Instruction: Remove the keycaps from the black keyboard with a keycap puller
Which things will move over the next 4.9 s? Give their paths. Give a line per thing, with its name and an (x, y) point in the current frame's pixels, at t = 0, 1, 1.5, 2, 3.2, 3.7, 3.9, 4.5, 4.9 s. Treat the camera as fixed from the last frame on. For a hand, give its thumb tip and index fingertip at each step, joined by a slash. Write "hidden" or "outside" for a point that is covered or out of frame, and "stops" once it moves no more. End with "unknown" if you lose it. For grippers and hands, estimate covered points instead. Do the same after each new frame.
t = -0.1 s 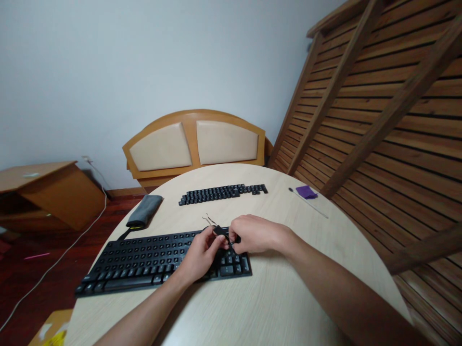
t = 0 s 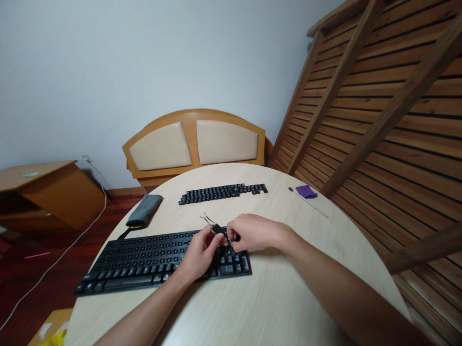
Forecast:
black keyboard: (170, 258) (170, 258) (170, 258) (170, 258) (170, 258) (170, 258) (170, 258) (169, 260) (208, 250)
black wire keycap puller: (217, 230) (210, 225) (211, 225) (212, 225) (212, 225) (212, 225) (211, 225) (208, 224) (207, 223)
small black keycap: (232, 244) (226, 232) (262, 186) (263, 189) (264, 191) (265, 191) (265, 190) hidden hidden
left hand: (224, 234)/(223, 240) (218, 226)/(217, 232) (219, 227)/(217, 234) (219, 227)/(219, 233) (219, 226)/(219, 233) (220, 227)/(220, 233) (219, 227)/(219, 233) (216, 227)/(217, 232) (215, 227)/(214, 231)
right hand: (237, 246)/(233, 244) (230, 235)/(225, 231) (263, 187)/(262, 184) (264, 191)/(262, 189) (264, 192)/(261, 190) (264, 193)/(261, 190) (265, 191)/(262, 187) (227, 235)/(224, 230) (262, 227)/(256, 223)

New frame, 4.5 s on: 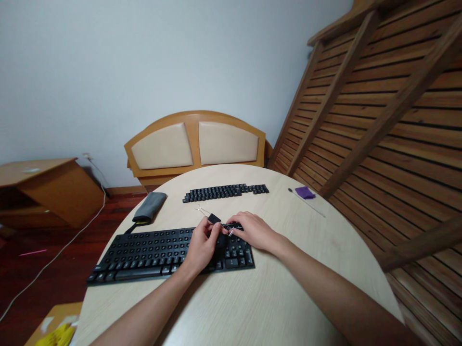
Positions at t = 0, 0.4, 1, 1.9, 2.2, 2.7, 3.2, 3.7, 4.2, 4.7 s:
black keyboard: (176, 253) (213, 244) (254, 237) (279, 239) (284, 239) stops
black wire keycap puller: (214, 220) (213, 219) (204, 211) (218, 219) (220, 212) (218, 219) (215, 222) (214, 221) (214, 225) (215, 221)
left hand: (222, 222)/(222, 227) (221, 223)/(220, 227) (210, 213)/(208, 222) (217, 223)/(219, 226) (208, 230)/(209, 224) (208, 246)/(208, 236) (208, 240)/(210, 233) (207, 244)/(209, 237) (211, 244)/(211, 241) (212, 241)/(211, 242)
right hand: (231, 231)/(227, 226) (264, 224)/(258, 221) (275, 217)/(267, 216) (222, 219)/(219, 208) (216, 213)/(217, 215) (212, 223)/(213, 221) (210, 226)/(210, 223) (210, 227)/(207, 224) (209, 230)/(207, 238) (210, 225)/(209, 234)

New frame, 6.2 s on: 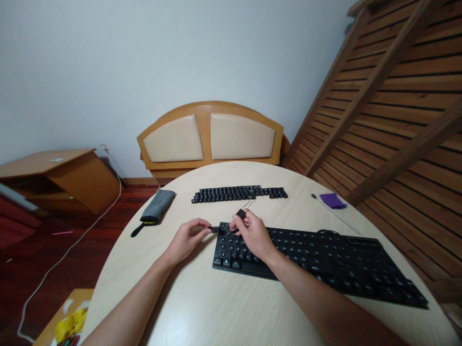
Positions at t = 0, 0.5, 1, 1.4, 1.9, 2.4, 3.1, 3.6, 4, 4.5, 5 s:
black wire keycap puller: (240, 215) (239, 216) (238, 217) (237, 217) (237, 218) (236, 217) (238, 217) (234, 226) (232, 229) (231, 234) (229, 245)
wide black keycap: (214, 229) (199, 217) (195, 209) (196, 205) stops
left hand: (210, 230)/(211, 229) (196, 217)/(196, 215) (193, 211)/(194, 209) (194, 207)/(195, 204) (193, 207)/(194, 203) (203, 212)/(204, 206) (228, 257)/(233, 234) (215, 253)/(227, 234) (223, 259)/(227, 245) (226, 258)/(230, 242) (226, 259)/(226, 247)
right hand: (233, 216)/(234, 222) (231, 218)/(233, 223) (230, 219)/(232, 224) (230, 220)/(232, 225) (230, 220)/(232, 226) (230, 219)/(231, 226) (231, 220)/(231, 222) (228, 227)/(227, 232) (228, 232)/(226, 238) (228, 238)/(226, 243) (225, 248)/(226, 253)

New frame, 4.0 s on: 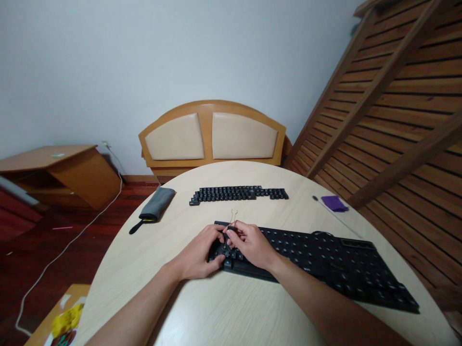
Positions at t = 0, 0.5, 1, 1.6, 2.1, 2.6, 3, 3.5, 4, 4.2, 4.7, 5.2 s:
black wire keycap puller: (231, 229) (230, 234) (228, 245) (227, 233) (233, 222) stops
small black keycap: hidden hidden hidden (227, 252) (226, 240) (224, 239) (225, 238) (225, 240) (227, 243) (227, 244) (221, 221) (203, 199)
left hand: (221, 258)/(226, 245) (224, 258)/(229, 242) (224, 259)/(224, 247) (224, 257)/(225, 247) (224, 245)/(224, 241) (222, 241)/(225, 237) (224, 242)/(225, 237) (222, 243)/(225, 237) (225, 246)/(230, 241) (225, 247)/(229, 244) (218, 223)/(220, 218) (203, 202)/(204, 200)
right hand: (227, 232)/(225, 237) (227, 237)/(224, 243) (224, 248)/(225, 253) (224, 238)/(227, 247) (228, 226)/(230, 238) stops

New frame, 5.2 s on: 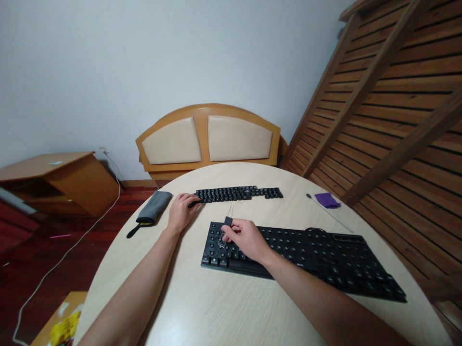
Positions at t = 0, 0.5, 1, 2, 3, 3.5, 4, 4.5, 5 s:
black keyboard: (294, 256) (294, 256) (294, 256) (294, 256) (282, 249) stops
black wire keycap puller: (228, 221) (228, 222) (228, 222) (229, 223) (227, 225) (224, 232) (222, 234) (230, 219) (230, 220)
left hand: (200, 204)/(200, 201) (199, 207)/(199, 203) (198, 206)/(199, 202) (215, 221)/(220, 211) (212, 233)/(215, 222) (211, 230)/(217, 231) (211, 231)/(217, 232) (218, 239)/(218, 236) (219, 240)/(221, 237)
right hand: (221, 226)/(223, 235) (222, 227)/(224, 237) (222, 228)/(223, 236) (224, 226)/(222, 225) (223, 227)/(221, 229) (220, 238)/(218, 242) (217, 238)/(227, 249) (224, 223)/(223, 233) (224, 222)/(223, 233)

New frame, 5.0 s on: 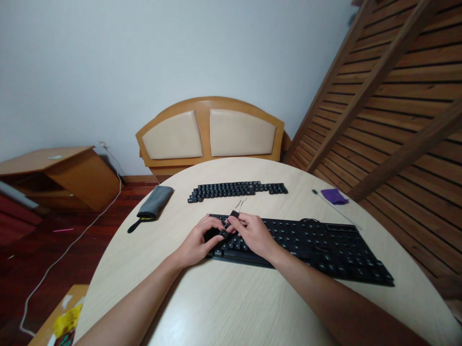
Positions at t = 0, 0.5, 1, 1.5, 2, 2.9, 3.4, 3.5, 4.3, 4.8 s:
small black keycap: (224, 234) (225, 235) (226, 236) (226, 236) (227, 238) (206, 197) stops
left hand: (223, 236)/(225, 233) (224, 239)/(224, 233) (225, 240)/(229, 233) (225, 240)/(228, 235) (224, 240)/(228, 236) (207, 200)/(208, 197) stops

